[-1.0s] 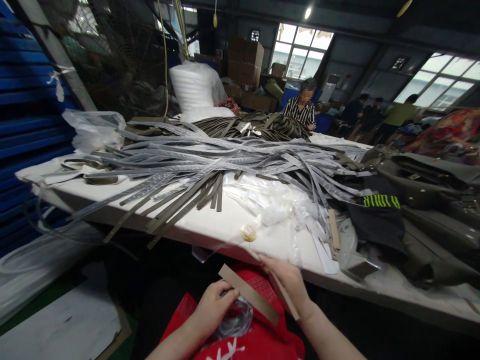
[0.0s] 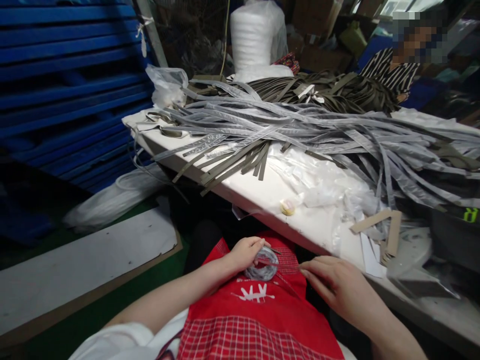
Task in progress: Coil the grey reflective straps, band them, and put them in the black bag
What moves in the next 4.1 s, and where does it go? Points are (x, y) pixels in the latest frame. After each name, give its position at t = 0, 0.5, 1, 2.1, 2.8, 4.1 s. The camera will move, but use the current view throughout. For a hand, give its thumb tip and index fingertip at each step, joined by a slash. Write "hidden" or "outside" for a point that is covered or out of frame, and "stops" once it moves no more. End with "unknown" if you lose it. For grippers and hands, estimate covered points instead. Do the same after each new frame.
grey reflective strap: (261, 264) (261, 265) (269, 274) (270, 270) (260, 261) (295, 248)
tan and white paper strip: hidden hidden (274, 255) (278, 250) (272, 252) (298, 246)
left hand: (265, 241)/(270, 249) (267, 243)/(271, 250) (277, 254)/(278, 262) (279, 253)/(270, 248) (274, 256)/(276, 251) (307, 238)/(299, 233)
right hand: (304, 272)/(297, 273) (275, 269)/(278, 277) (278, 242)/(280, 252) (276, 255)/(276, 255) (281, 266)/(267, 245) (423, 294)/(415, 303)

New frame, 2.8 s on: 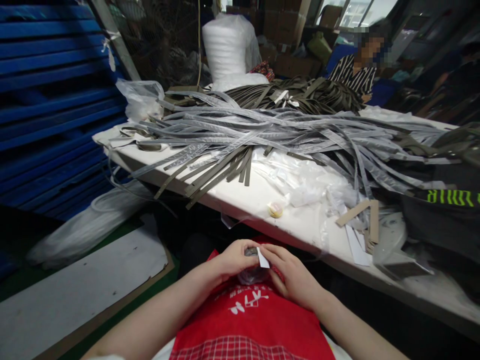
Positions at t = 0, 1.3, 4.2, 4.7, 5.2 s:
grey reflective strap: (251, 270) (284, 251) (381, 234) outside (318, 202)
black bag with green lettering: (444, 220) (444, 220) (444, 220) (456, 213) (434, 163)
tan and white paper strip: (263, 258) (287, 248) (372, 218) (348, 225) (318, 234)
left hand: (265, 262)/(267, 256) (294, 239)/(287, 235) unknown
right hand: (273, 271)/(257, 251) (404, 276)/(400, 285) (394, 225)/(384, 221) outside (319, 198)/(309, 184)

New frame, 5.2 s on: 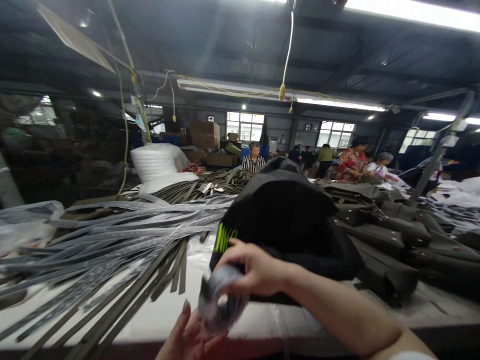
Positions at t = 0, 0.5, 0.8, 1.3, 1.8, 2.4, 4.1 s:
grey reflective strap: (223, 298) outside (250, 276) (239, 312) (170, 291) stops
black bag with green lettering: (283, 228) (195, 277) (187, 325) (175, 324) (173, 302) (185, 293) (157, 343)
tan and white paper strip: (249, 330) outside (243, 262) (228, 308) hidden hidden hidden
left hand: (189, 301)/(222, 305) (170, 296)/(187, 299) (131, 320)/(130, 323) (183, 303)/(187, 299) (116, 247)/(126, 246) (140, 286)/(155, 266) unknown
right hand: (219, 294)/(215, 281) outside/(203, 353) (244, 265)/(242, 267) (215, 298)/(209, 301) unknown

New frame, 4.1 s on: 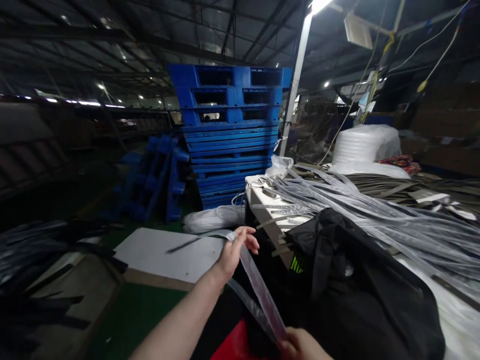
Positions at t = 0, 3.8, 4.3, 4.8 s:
grey reflective strap: (251, 272) hidden hidden (263, 268)

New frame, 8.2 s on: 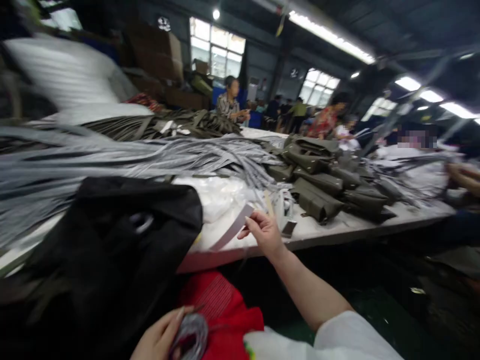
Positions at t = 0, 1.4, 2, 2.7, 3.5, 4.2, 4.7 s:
grey reflective strap: (189, 337) outside outside (187, 353) outside (185, 318) (187, 309)
tan and white paper strip: (233, 228) hidden (161, 352) (152, 358) outside (184, 306) (183, 304)
left hand: (187, 303)/(194, 308) (158, 333)/(175, 331) (172, 348)/outside (172, 343)/(169, 343) outside/(180, 349) (186, 297)/(187, 291) (185, 296)/(186, 286)
right hand: (246, 219)/(242, 225) outside (170, 323)/(178, 345) (169, 336)/(181, 337) (186, 342)/(174, 351) (295, 214)/(293, 220) (295, 229)/(292, 236)

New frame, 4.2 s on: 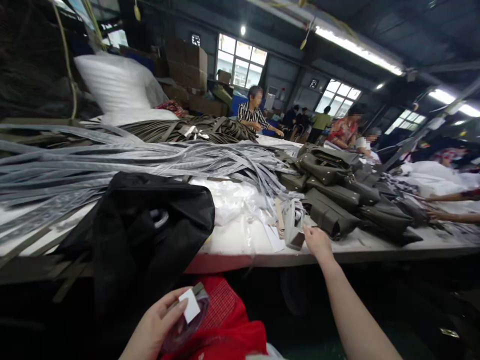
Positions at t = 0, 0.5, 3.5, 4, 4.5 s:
grey reflective strap: (187, 318) (190, 309) (165, 223) (165, 223) hidden
grey reflective strap: hidden hidden (92, 158) (71, 294) (65, 283)
right hand: (304, 226)/(301, 231) (302, 241)/(299, 248) (137, 180)/(142, 185) (186, 250)/(184, 249) (143, 249)/(147, 257)

